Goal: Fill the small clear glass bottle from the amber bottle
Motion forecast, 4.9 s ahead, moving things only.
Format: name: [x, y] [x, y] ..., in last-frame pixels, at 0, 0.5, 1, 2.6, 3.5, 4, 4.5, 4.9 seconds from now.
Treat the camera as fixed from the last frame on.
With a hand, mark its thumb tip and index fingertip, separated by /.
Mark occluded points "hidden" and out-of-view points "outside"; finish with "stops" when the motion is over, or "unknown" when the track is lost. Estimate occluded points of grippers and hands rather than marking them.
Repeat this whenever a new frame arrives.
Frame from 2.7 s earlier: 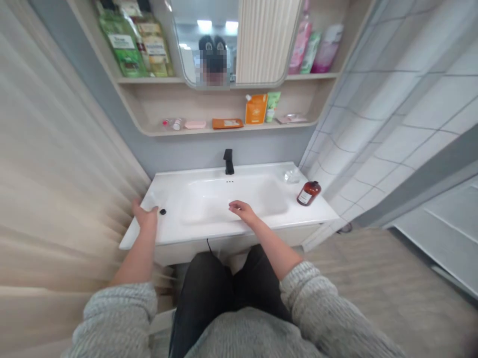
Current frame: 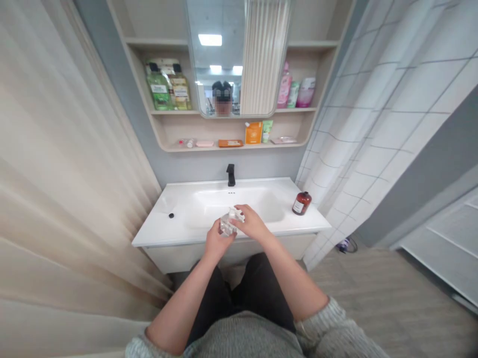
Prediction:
small clear glass bottle: [229, 225] [239, 227] [235, 225] [230, 217] stops
white pump top with tube: [236, 214] [240, 219] [235, 216] [228, 210] [229, 209] [230, 206] [226, 202] [204, 207]
left hand: [234, 232]/[229, 219] [236, 234]/[233, 220] [233, 221]/[234, 209] [227, 221]/[226, 207] [232, 213]/[230, 211] [232, 208]/[230, 208] [229, 205]/[226, 203] [208, 206]/[205, 211]
right hand: [230, 220]/[231, 211] [239, 236]/[241, 218] [235, 234]/[234, 219] [226, 227]/[227, 214] stops

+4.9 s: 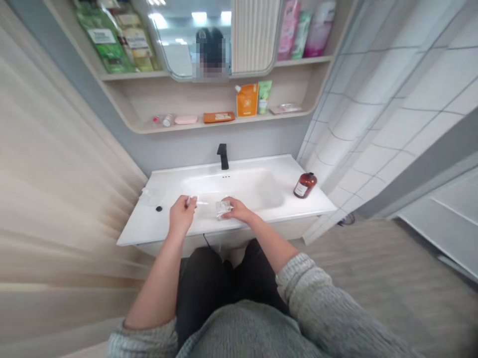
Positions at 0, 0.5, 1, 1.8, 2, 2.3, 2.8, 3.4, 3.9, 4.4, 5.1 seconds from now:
small clear glass bottle: [223, 208] [225, 208] [224, 207] [223, 205] [222, 206] [221, 206] [220, 204] [216, 201] [214, 200] [214, 198] [213, 195]
white pump top with tube: [191, 202] [129, 228] [133, 227] [140, 225] stops
amber bottle with white label: [305, 185] [305, 185] [305, 185] [305, 185] [305, 185] [305, 185] [305, 185] [272, 188] [233, 198] [230, 201] [229, 200]
left hand: [197, 198]/[195, 203] [136, 227]/[129, 231] [153, 224]/[147, 223] [226, 216]/[220, 200] [227, 216]/[220, 201] [226, 214]/[217, 201] [226, 214]/[217, 200] [223, 210]/[212, 197] [221, 209]/[210, 197] [219, 206]/[209, 194] [217, 205]/[213, 189]
right hand: [222, 218]/[223, 204] [222, 217]/[224, 203] [223, 216]/[224, 203] [221, 214]/[223, 200] [222, 214]/[222, 198] [236, 197]/[239, 190] [297, 189]/[325, 182] [264, 192]/[273, 182] [230, 206]/[232, 194] [229, 211]/[230, 198] [228, 212]/[229, 198]

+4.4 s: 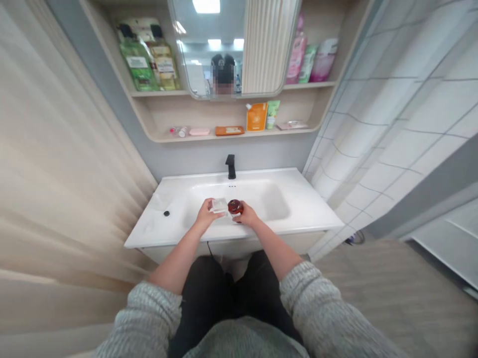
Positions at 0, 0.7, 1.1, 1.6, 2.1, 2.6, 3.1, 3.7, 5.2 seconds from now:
left hand: [224, 214]/[215, 202] [222, 213]/[219, 197] [220, 213]/[221, 196] [220, 212]/[222, 195] stops

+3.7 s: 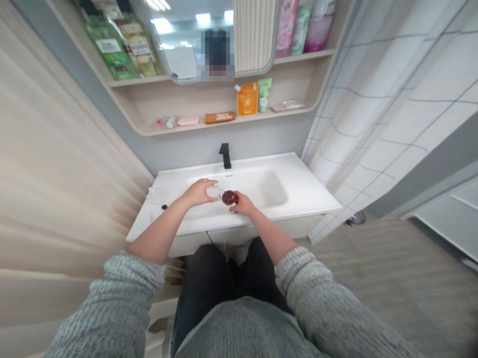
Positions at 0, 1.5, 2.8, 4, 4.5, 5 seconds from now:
left hand: [215, 200]/[218, 183] [215, 200]/[219, 184] [214, 201]/[221, 183] [214, 197]/[223, 182] [214, 195]/[225, 182] [215, 190]/[227, 183]

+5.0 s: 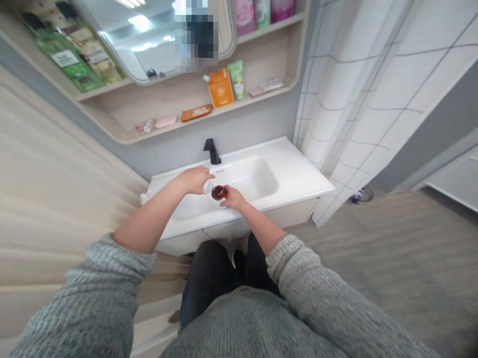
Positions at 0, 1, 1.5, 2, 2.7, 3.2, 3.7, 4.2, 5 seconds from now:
small clear glass bottle: [208, 185] [214, 184] [207, 181] [193, 200] [198, 202] [197, 201] [197, 200] [204, 201] [214, 203]
amber bottle with white label: [220, 193] [220, 194] [221, 192] [225, 194] [260, 168] [301, 166] stops
left hand: [202, 189]/[214, 180] [207, 190]/[218, 184] [207, 191]/[208, 174] [200, 203]/[188, 199] [204, 206]/[192, 199] [203, 206]/[192, 199] [203, 206]/[192, 199] [205, 208]/[197, 197] [149, 223]/[142, 224]
right hand: [220, 206]/[221, 193] [220, 205]/[222, 192] [220, 205]/[221, 191] [221, 203]/[224, 190] [251, 174]/[261, 163] [290, 169]/[302, 163] [258, 190]/[260, 191] [209, 213]/[207, 193] [214, 210]/[213, 197]

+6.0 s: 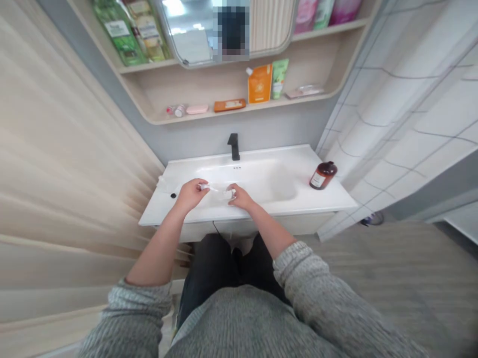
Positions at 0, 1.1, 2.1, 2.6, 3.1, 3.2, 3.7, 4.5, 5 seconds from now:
white pump top with tube: [203, 186] [218, 191] [217, 193] [218, 191] [217, 192] [216, 193] [216, 188] [216, 190] [216, 193]
left hand: [208, 189]/[207, 184] [220, 195]/[222, 187] [216, 197]/[219, 192] [217, 196]/[220, 190] [217, 193]/[219, 192] [217, 195]/[221, 191] [217, 193]/[221, 187] [219, 194]/[222, 188] [221, 195]/[223, 192]

